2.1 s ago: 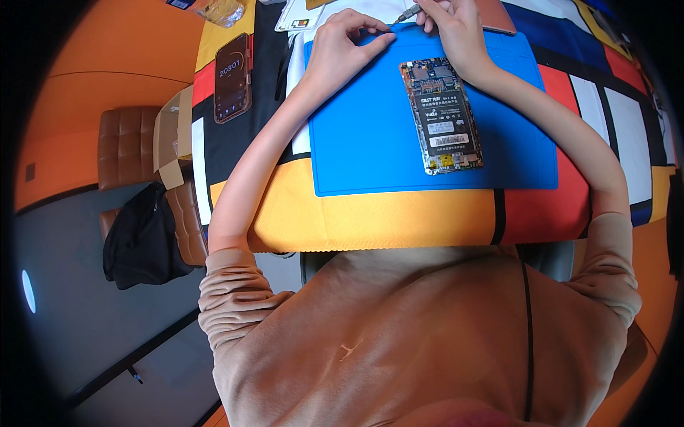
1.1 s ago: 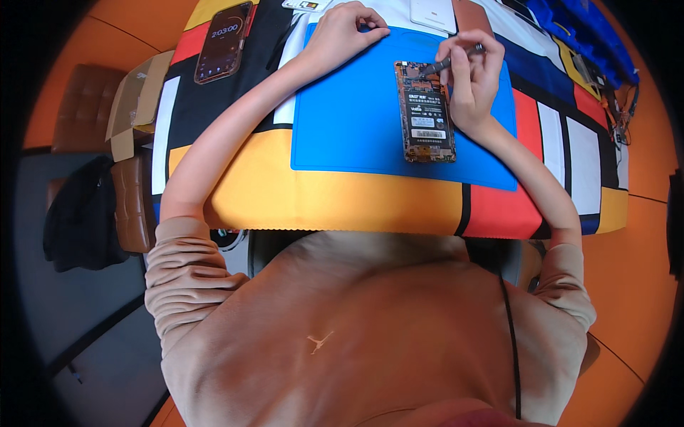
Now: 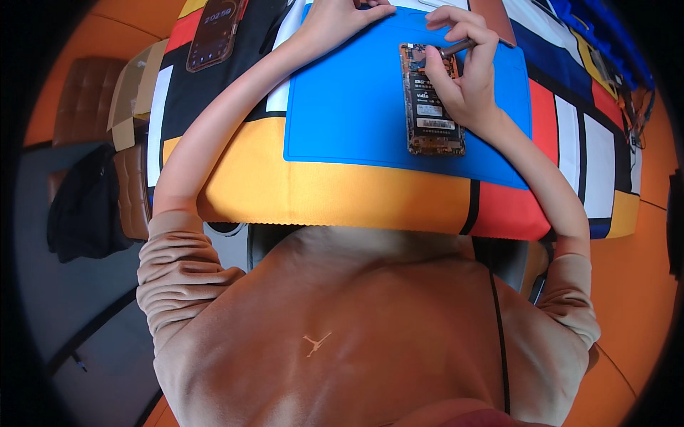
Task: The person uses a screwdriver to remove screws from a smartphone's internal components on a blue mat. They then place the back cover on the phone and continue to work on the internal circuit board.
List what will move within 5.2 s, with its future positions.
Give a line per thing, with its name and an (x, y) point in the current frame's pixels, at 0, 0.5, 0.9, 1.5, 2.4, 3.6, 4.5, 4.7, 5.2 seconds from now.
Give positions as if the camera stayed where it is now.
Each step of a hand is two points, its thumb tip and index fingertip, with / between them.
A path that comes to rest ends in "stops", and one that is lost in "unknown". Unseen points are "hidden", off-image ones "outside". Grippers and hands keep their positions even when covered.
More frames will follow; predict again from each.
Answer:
gray precision screwdriver: (446, 51) (451, 49) (452, 49) (451, 50) (454, 47) (455, 50) (453, 19) (463, 19) (474, 43)
left hand: (392, 11)/(381, 8) (391, 10)/(379, 10) (389, 12)/(377, 12) (383, 13)/(374, 11) (381, 14)/(378, 9) (382, 12)/(377, 8) (399, 25)/(395, 21) (401, 20)/(392, 16) (384, 11)/(368, 9)
right hand: (427, 41)/(445, 29) (425, 50)/(447, 45) (423, 48)/(450, 42) (433, 51)/(449, 41) (429, 52)/(447, 39) (437, 57)/(459, 41) (458, 20)/(473, 15) (469, 19)/(483, 10) (483, 27)/(481, 21)

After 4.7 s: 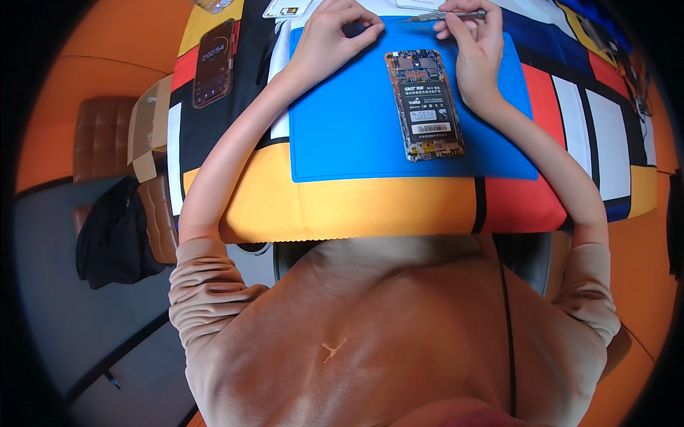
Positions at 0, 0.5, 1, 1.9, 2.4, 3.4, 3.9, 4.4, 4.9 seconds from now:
gray precision screwdriver: (441, 16) (455, 39) (477, 51) (469, 52) (463, 40) (468, 38) stops
left hand: (383, 30)/(374, 27) (366, 24)/(350, 24) (365, 22)/(347, 23) (355, 26)/(344, 30) (360, 24)/(351, 21) (360, 27)/(354, 24) (360, 29)/(356, 26) (360, 29)/(357, 25) (359, 26)/(358, 21)
right hand: (447, 14)/(459, 3) (460, 20)/(457, 15) (488, 36)/(480, 24) (470, 35)/(463, 29) (438, 43)/(447, 26) (447, 48)/(462, 32) stops

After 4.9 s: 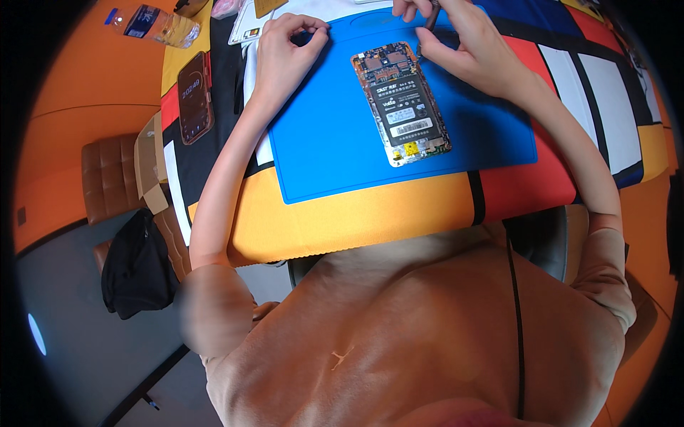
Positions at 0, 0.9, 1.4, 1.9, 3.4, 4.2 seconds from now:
gray precision screwdriver: (431, 21) (404, 12) (431, 12) (434, 26) (432, 20) (431, 22)
left hand: (324, 32)/(323, 26) (363, 57)/(353, 37) (338, 31)/(327, 26) (333, 30)/(330, 23) (335, 30)/(328, 27) (330, 29)/(324, 31)
right hand: (415, 37)/(424, 18) (416, 13)/(427, 0) outside (429, 14)/(431, 12) (418, 1)/outside (414, 20)/(407, 7)

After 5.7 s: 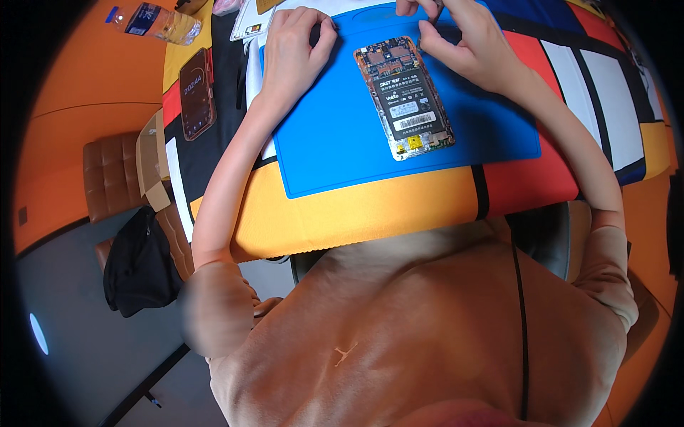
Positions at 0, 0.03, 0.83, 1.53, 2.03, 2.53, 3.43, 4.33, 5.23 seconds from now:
right hand: (413, 26)/(426, 16) (413, 26)/(425, 15) (415, 27)/(423, 9) (416, 32)/(424, 11) (420, 34)/(429, 12) (427, 17)/(440, 1) (431, 1)/(438, 2) (420, 20)/(421, 10) (419, 22)/(428, 7)

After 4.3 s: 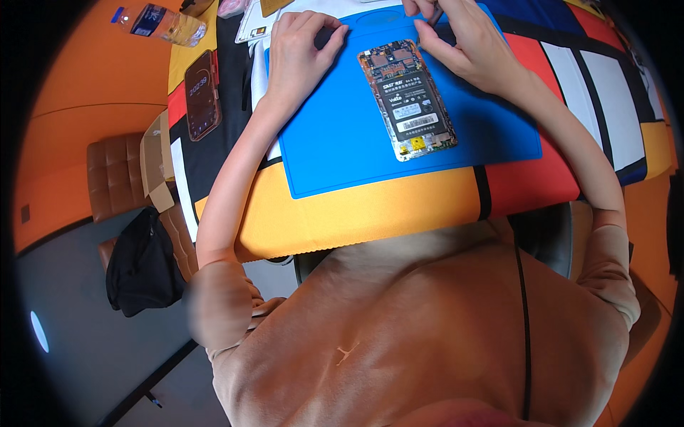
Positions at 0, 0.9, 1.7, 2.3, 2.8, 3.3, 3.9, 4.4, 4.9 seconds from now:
gray precision screwdriver: (435, 17) (437, 17) (437, 17) (439, 14) (438, 14) (438, 17) (442, 8) (429, 8) (418, 7)
left hand: (346, 32)/(336, 27) (343, 32)/(338, 26) (345, 32)/(338, 27) (345, 32)/(339, 26) (341, 33)/(338, 22) (342, 34)/(334, 32) (351, 34)/(348, 28) (390, 46)/(392, 41) (384, 43)/(390, 36)
right hand: (422, 24)/(423, 13) (421, 26)/(429, 11) (424, 23)/(434, 7) (433, 24)/(440, 5) (431, 22)/(438, 2) (433, 25)/(437, 6) (434, 1)/outside outside outside

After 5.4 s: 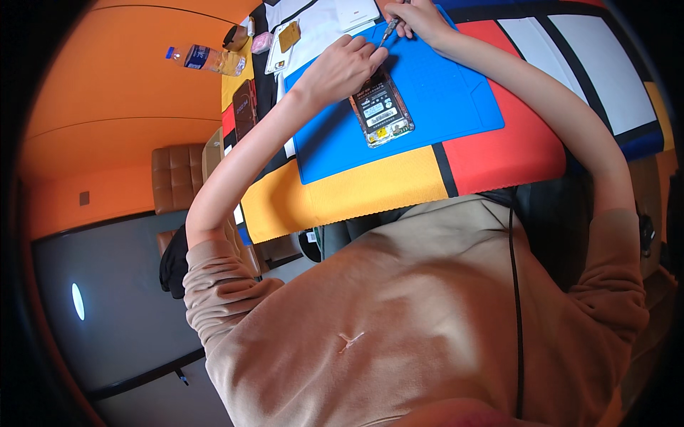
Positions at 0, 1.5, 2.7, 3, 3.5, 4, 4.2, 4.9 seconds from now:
gray precision screwdriver: (394, 21) (395, 23) (391, 33) (392, 30) (389, 28) (383, 26) (385, 26) (415, 15)
left hand: (367, 66)/(376, 52) (381, 61)/(372, 56) (388, 71)/(373, 66) (389, 72)/(373, 65) (389, 72)/(375, 63) (391, 71)/(374, 66) (392, 71)/(377, 64) (384, 57)/(385, 54)
right hand: (384, 8)/(393, 9) (388, 8)/(395, 11) (379, 21)/(377, 12) (382, 20)/(380, 12) (374, 31)/(371, 18) (380, 36)/(374, 20) (386, 33)/(382, 17) (404, 5)/outside

